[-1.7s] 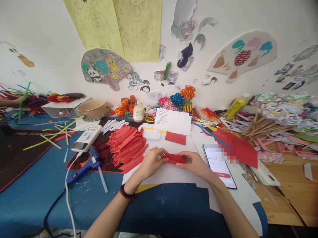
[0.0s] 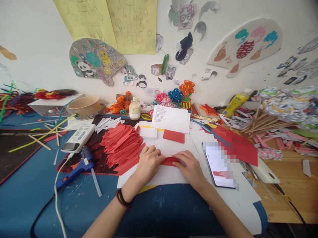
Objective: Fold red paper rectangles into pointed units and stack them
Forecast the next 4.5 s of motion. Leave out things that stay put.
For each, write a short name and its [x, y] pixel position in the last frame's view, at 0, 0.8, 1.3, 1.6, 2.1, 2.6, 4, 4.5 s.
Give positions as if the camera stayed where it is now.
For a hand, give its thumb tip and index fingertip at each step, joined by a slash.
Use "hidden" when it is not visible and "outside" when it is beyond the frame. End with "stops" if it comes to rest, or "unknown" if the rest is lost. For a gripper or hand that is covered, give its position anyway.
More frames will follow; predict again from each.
red paper rectangle: [169, 161] [170, 162] [170, 162] [170, 162] [170, 162] [169, 162] [170, 168] [171, 157]
left hand: [161, 157]/[163, 160] [164, 161]/[164, 162] [164, 163]/[166, 160] [164, 163]/[168, 159] [163, 162]/[166, 160] [158, 168]/[166, 159] [161, 170]/[161, 173] [166, 159]/[164, 161]
right hand: [175, 160]/[172, 157] [176, 160]/[175, 163] [175, 162]/[171, 161] [176, 162]/[170, 158] [176, 161]/[171, 160] [181, 167]/[171, 159] [184, 173]/[174, 168] [175, 157]/[173, 159]

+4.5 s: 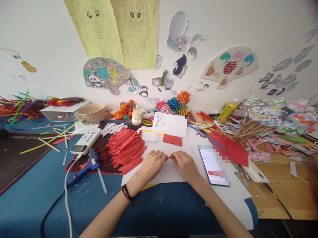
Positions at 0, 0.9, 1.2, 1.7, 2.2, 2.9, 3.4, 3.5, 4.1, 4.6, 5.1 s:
red paper rectangle: [170, 157] [170, 154] [168, 158] [164, 167] [161, 169] [118, 140] [117, 137] [117, 137] [117, 138] hidden hidden
left hand: [166, 158]/[164, 161] [164, 155]/[166, 156] [169, 160]/[168, 159] [161, 166]/[161, 174] [158, 171]/[156, 176] [113, 145]/[114, 147] [109, 141]/[110, 141] [109, 140]/[110, 141] [108, 141]/[107, 142] [165, 160]/[161, 167] [171, 169]/[166, 174]
right hand: [174, 156]/[172, 159] [175, 153]/[172, 152] [174, 156]/[172, 158] [170, 163]/[169, 162] [171, 165]/[168, 166] [177, 157]/[174, 158] [174, 158]/[171, 160] [175, 158]/[172, 160] [173, 159]/[171, 162] [171, 142]/[169, 137] [174, 142]/[172, 142]

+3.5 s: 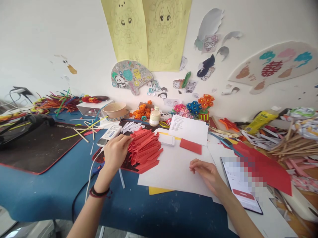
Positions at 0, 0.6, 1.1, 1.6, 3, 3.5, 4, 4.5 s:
red paper rectangle: [191, 146] [191, 146] [188, 144] [189, 145] [189, 174] [186, 172] stops
left hand: [131, 139]/[132, 140] [130, 139]/[129, 140] [184, 168]/[179, 174] [190, 178]/[183, 182] [181, 181]/[187, 176] [180, 181]/[185, 174] [179, 183]/[185, 175] [178, 184]/[184, 176]
right hand: [195, 167]/[192, 169] [193, 168]/[190, 171] [189, 148]/[187, 143] [193, 148]/[190, 149] [192, 170]/[190, 173] [195, 189]/[187, 173] [196, 189]/[186, 174] [194, 188]/[186, 177]

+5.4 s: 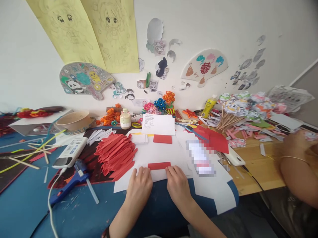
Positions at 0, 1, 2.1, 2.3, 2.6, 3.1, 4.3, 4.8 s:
red paper rectangle: [159, 166] [162, 156] [161, 163] [160, 163] [161, 165] stops
left hand: [145, 177]/[149, 172] [155, 159]/[158, 161] [159, 153]/[159, 153] [157, 153]/[158, 157] [156, 155]/[155, 157] [157, 158]/[159, 155] [156, 159]/[158, 157] [148, 161]/[155, 160]
right hand: [171, 171]/[165, 172] [168, 159]/[164, 155] [159, 158]/[161, 162] [160, 156]/[166, 164] [162, 156]/[166, 164] [165, 158]/[162, 154] stops

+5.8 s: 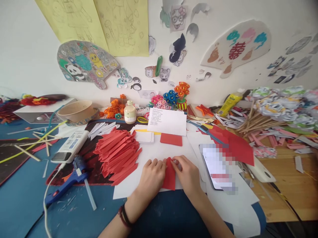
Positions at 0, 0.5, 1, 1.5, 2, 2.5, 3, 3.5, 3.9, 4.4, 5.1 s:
red paper rectangle: [170, 175] [169, 175] [169, 175] [169, 176] [171, 176] [168, 178] [172, 160] [169, 176] stops
left hand: [162, 167]/[166, 160] [162, 167]/[166, 160] [162, 168]/[166, 160] [162, 168]/[167, 158] [162, 167]/[169, 157] [167, 162]/[165, 164] [164, 162]/[161, 162] [163, 163]/[162, 165] [161, 161]/[164, 163] [162, 162]/[168, 161] [164, 165]/[167, 164]
right hand: [174, 160]/[173, 161] [174, 164]/[169, 160] [177, 165]/[168, 159] [178, 166]/[168, 159] [187, 176]/[172, 163] [179, 168]/[175, 164] [184, 164]/[182, 167] [170, 163]/[172, 165] [172, 161]/[174, 157] [173, 161]/[172, 158] [172, 163]/[168, 160]

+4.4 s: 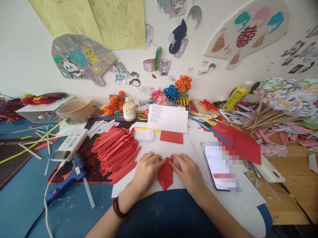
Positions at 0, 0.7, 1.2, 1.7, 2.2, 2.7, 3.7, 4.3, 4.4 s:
left hand: [161, 161]/[167, 160] [163, 164]/[166, 163] [160, 163]/[166, 161] [161, 165]/[165, 160] [155, 167]/[157, 169] [159, 166]/[163, 163] [159, 168]/[164, 161] [159, 168]/[166, 159] [159, 168]/[166, 159]
right hand: [172, 160]/[171, 157] [172, 162]/[167, 158] [172, 162]/[167, 158] [174, 163]/[167, 158] [172, 162]/[166, 158] [170, 160]/[172, 161] [170, 164]/[166, 167] stops

